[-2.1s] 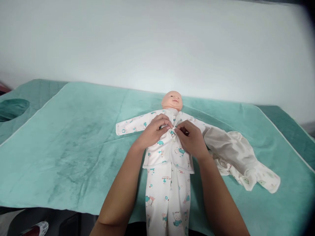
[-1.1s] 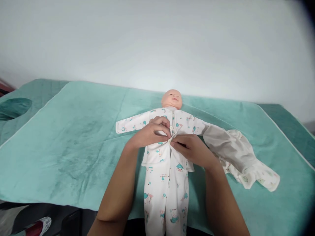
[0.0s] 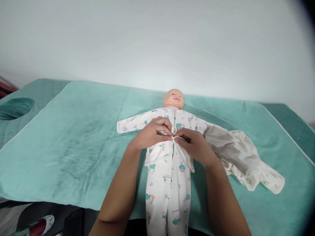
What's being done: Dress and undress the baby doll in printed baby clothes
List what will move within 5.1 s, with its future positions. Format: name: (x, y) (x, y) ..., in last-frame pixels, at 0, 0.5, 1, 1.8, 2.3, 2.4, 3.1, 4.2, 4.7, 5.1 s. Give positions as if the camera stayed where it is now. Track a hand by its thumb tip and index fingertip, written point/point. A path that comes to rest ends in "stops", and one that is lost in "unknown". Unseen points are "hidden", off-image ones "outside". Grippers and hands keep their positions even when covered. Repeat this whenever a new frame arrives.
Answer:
white baby top with teal print: (168, 144) (168, 144) (146, 132) (195, 135) (146, 136) (145, 136) (147, 134) (145, 137) (193, 133) (195, 134)
left hand: (173, 138)/(173, 138) (171, 141)/(170, 141) (126, 125)/(125, 124) (152, 122)/(151, 114) (139, 114)/(141, 116) (139, 115)/(141, 116) (131, 119)/(134, 117) (136, 126)/(137, 120) (173, 119)/(173, 112) (192, 127)/(192, 111)
right hand: (177, 138)/(177, 142) (178, 137)/(180, 140) (208, 134)/(208, 137) (223, 147)/(213, 136) (145, 119)/(143, 119) (146, 119)/(143, 119) (152, 121)/(152, 115) (151, 120)/(150, 114) (211, 129)/(217, 125) (221, 128)/(223, 134)

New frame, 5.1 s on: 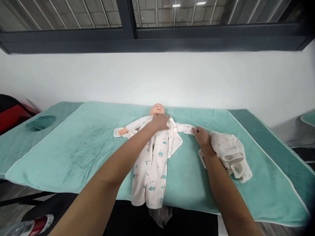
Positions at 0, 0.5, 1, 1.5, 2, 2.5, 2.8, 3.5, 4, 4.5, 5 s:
baby doll: (155, 134) (152, 134) (152, 134) (148, 133) (145, 134) (144, 134) (148, 134) (153, 132) stops
white baby pants with teal print: (152, 163) (152, 163) (152, 163) (152, 163) (152, 163) (152, 163) (152, 163) (146, 159) (146, 165) (146, 168) (147, 174)
left hand: (169, 128)/(169, 117) (169, 128)/(171, 124) (174, 126)/(175, 125) (170, 123)/(171, 122) (163, 123)/(165, 120) (163, 123)/(163, 119) (169, 126)/(168, 121) (135, 133)/(136, 127) (136, 140)/(135, 135) (134, 155)/(137, 140) (136, 153)/(134, 154)
right hand: (193, 129)/(196, 134) (197, 126)/(197, 131) (181, 130)/(183, 132) (191, 129)/(192, 131) (197, 128)/(200, 130) (197, 129)/(199, 130) (193, 126)/(195, 129) (155, 130)/(158, 123) (156, 130)/(161, 132) (158, 138)/(164, 138) (155, 148)/(165, 152)

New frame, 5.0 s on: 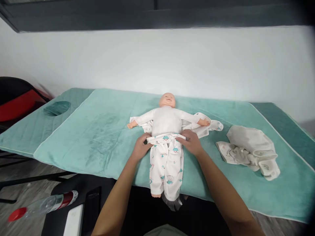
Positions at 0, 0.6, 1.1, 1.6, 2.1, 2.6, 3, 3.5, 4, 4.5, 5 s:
baby doll: (167, 122) (167, 122) (167, 122) (167, 122) (167, 122) (167, 122) (167, 122) (167, 122) (171, 126) (137, 106) (115, 109)
white baby pants with teal print: (166, 163) (169, 171) (179, 183) (180, 187) outside hidden hidden (133, 145) (113, 143) stops
left hand: (155, 142)/(151, 143) (158, 154)/(154, 149) (166, 166)/(162, 149) (173, 194)/(173, 163) (174, 223)/(181, 183) (162, 122)/(167, 117) (174, 135)/(175, 126) (141, 141)/(135, 131) (164, 131)/(170, 132) (123, 107)/(133, 114) (100, 112)/(105, 117)
right hand: (175, 138)/(184, 143) (177, 155)/(181, 149) (182, 168)/(184, 152) (180, 186)/(181, 168) unknown

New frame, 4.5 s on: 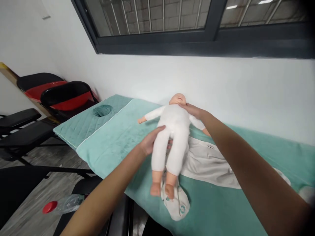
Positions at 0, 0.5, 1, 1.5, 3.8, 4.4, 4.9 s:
baby doll: (175, 125) (150, 122) stops
white baby top with teal print: (207, 163) (207, 163) (214, 160) (226, 162) hidden hidden hidden
white baby pants with teal print: (176, 197) (176, 197) (187, 203) hidden hidden hidden hidden
cream baby top: (283, 177) (283, 177) (283, 177) (283, 177) outside outside (261, 145)
cream printed baby pants: outside outside outside outside (306, 226) outside outside
left hand: (166, 126)/(172, 134) (140, 124)/(142, 129) (181, 159)/(189, 155) (233, 151)/(243, 144) (174, 209)/(173, 200) (276, 176)/(259, 142) unknown
right hand: (178, 105)/(176, 106) (166, 114)/(171, 113) (211, 153)/(219, 153) (244, 174)/(243, 151) outside unknown

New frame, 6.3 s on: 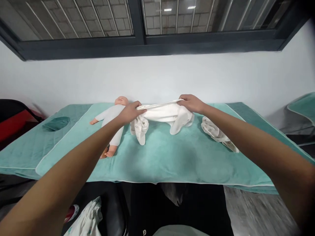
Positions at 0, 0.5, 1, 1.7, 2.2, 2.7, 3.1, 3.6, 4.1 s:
cream baby top: (161, 115) (163, 135) (166, 134) (166, 132) (167, 135) (164, 133) (164, 133) (163, 136) (163, 136)
left hand: (147, 111)/(142, 111) (143, 124)/(144, 125) (149, 118)/(147, 120) (158, 148)/(159, 144) (141, 131)/(142, 129) (127, 122)/(127, 122) (127, 125)/(127, 121) (116, 124)/(116, 119) (104, 121)/(110, 125)
right hand: (178, 102)/(181, 105) (195, 119)/(193, 121) (181, 118)/(185, 118) (188, 143)/(186, 137) (195, 133)/(193, 131) (197, 120)/(195, 118) (196, 124)/(193, 119) (175, 122)/(175, 117) (119, 106)/(120, 109)

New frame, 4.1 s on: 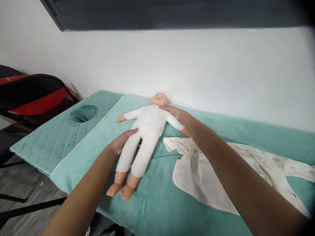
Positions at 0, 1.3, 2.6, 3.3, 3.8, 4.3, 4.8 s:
baby doll: (149, 125) (278, 185) (260, 177) (257, 170) (257, 174) (262, 182) (265, 181)
cream baby top: (221, 177) (221, 177) (198, 168) (200, 164) (203, 147) (249, 176) (232, 166)
left hand: (140, 130)/(145, 133) (240, 182)/(230, 173) (205, 144)/(198, 145) (206, 140)/(200, 142) (227, 127)/(222, 129) outside/(283, 168) outside

